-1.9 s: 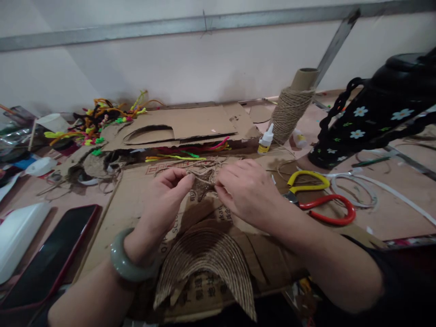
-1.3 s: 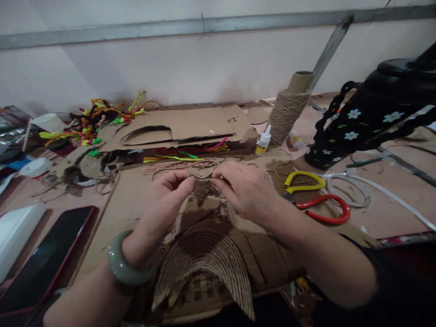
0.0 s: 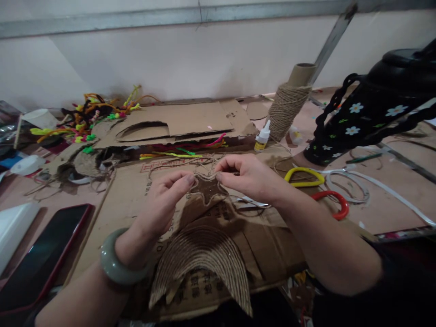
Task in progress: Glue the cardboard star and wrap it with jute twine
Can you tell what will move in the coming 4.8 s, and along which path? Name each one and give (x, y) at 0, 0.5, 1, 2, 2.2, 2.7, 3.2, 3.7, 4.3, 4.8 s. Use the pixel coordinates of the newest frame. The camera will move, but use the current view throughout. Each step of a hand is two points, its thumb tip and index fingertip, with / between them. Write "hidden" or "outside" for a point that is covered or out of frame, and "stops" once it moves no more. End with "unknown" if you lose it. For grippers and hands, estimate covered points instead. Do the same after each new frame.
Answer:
cardboard star edged with jute: (207, 189) (207, 192) (207, 191) (209, 191) (208, 192) (207, 193) (209, 189) (211, 182) stops
loose strand of jute twine: (222, 186) (223, 192) (223, 193) (224, 192) (223, 193) (225, 193) (227, 195) (232, 196) stops
left hand: (194, 177)/(198, 182) (200, 179)/(198, 186) (201, 179)/(198, 185) (204, 184)/(199, 187) (204, 185)/(199, 189) (196, 178)/(198, 186) (202, 182)/(203, 185) (196, 177)/(201, 179) stops
right hand: (219, 178)/(216, 181) (219, 182)/(216, 187) (219, 182)/(217, 186) (219, 182)/(216, 186) (218, 183)/(215, 187) (219, 181)/(216, 184) (221, 180)/(218, 183) (224, 172)/(222, 175) stops

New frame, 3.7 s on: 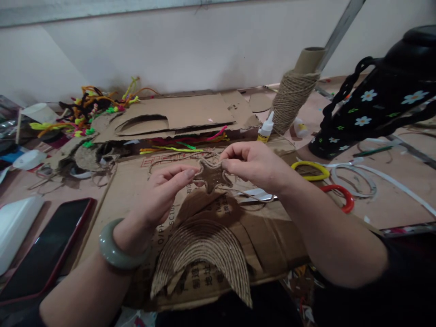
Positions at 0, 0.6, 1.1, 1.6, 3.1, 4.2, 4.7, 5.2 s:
left hand: (196, 170)/(200, 172) (201, 174)/(201, 177) (198, 172)/(199, 179) (202, 176)/(203, 178) (200, 173)/(199, 178) (207, 182)/(207, 188) (206, 182)/(206, 186) (207, 176)/(208, 187)
right hand: (224, 166)/(223, 168) (227, 162)/(224, 164) (225, 163)/(222, 165) (226, 159)/(224, 162) (213, 162)/(213, 160) (212, 170)/(215, 173) (211, 170)/(216, 172) (214, 166)/(221, 173)

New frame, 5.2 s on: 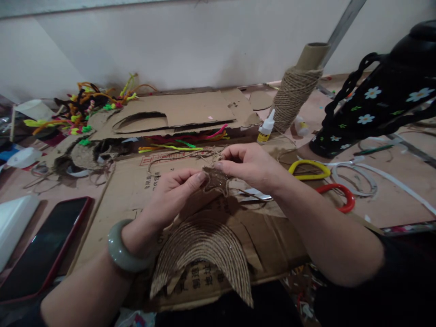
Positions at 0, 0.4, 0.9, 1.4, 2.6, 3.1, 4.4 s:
left hand: (207, 175)/(209, 186) (209, 179)/(210, 188) (207, 180)/(207, 188) (208, 176)/(209, 184) (207, 178)/(204, 185) (200, 172)/(203, 179) (196, 166)/(202, 180)

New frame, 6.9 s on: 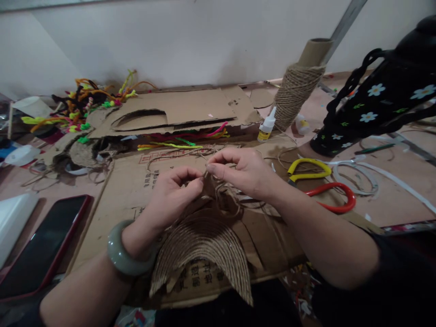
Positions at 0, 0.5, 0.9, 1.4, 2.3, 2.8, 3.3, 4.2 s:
loose strand of jute twine: (221, 195) (222, 198) (220, 194) (218, 197) (213, 193) (213, 192) (213, 194) (218, 198)
left hand: (206, 180)/(206, 183) (208, 180)/(207, 185) (206, 180)/(206, 182) (206, 180)/(206, 183) (199, 170)/(197, 174) (198, 169)/(197, 173) (202, 175)/(201, 178) (209, 180)/(209, 186)
right hand: (208, 168)/(206, 173) (212, 174)/(210, 178) (211, 164)/(209, 171) (210, 174)/(207, 177) (214, 161)/(215, 172) (213, 167)/(215, 175) (210, 171)/(212, 179) (213, 174)/(213, 181)

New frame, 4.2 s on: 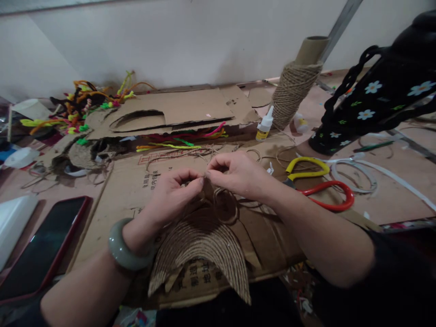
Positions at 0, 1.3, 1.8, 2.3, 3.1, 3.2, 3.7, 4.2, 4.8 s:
cardboard star edged with jute: (207, 186) (208, 174) (210, 171) (211, 167) (208, 176) (207, 172) (195, 158) (199, 165) (201, 169)
loose strand of jute twine: (216, 197) (216, 193) (216, 191) (217, 189) (217, 193) (216, 192) (210, 191) (222, 189) (222, 190)
left hand: (206, 180)/(206, 185) (190, 163)/(194, 178) (197, 169)/(199, 181) (197, 170)/(204, 178) (211, 184)/(205, 190) (208, 183)/(204, 189) (198, 167)/(198, 175) (186, 158)/(193, 163) (193, 165)/(195, 171)
right hand: (210, 174)/(211, 181) (215, 158)/(216, 164) (217, 156)/(220, 161) (220, 150)/(222, 156) (212, 157)/(215, 165) (210, 154)/(214, 163) (203, 164)/(201, 171) (210, 165)/(218, 174) (210, 168)/(212, 175)

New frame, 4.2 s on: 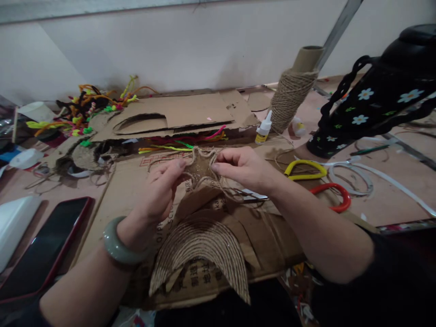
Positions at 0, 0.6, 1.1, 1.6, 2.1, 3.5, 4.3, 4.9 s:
cardboard star edged with jute: (200, 167) (202, 170) (201, 175) (205, 189) (195, 181) (203, 181) (198, 178) (197, 179)
loose strand of jute twine: (222, 190) (222, 191) (223, 192) (223, 203) (205, 177) (203, 169) (197, 165) (197, 165)
left hand: (188, 160)/(195, 164) (194, 167)/(196, 173) (190, 162)/(195, 173) (208, 191)/(202, 191) (198, 171)/(191, 177) (203, 173)/(200, 176) (198, 168)/(196, 169) (196, 168)/(196, 168)
right hand: (211, 167)/(218, 176) (211, 170)/(213, 177) (213, 174)/(215, 181) (215, 192)/(220, 200) (209, 182)/(207, 181) (210, 169)/(205, 168) (206, 177)/(200, 172) (205, 178)/(199, 175)

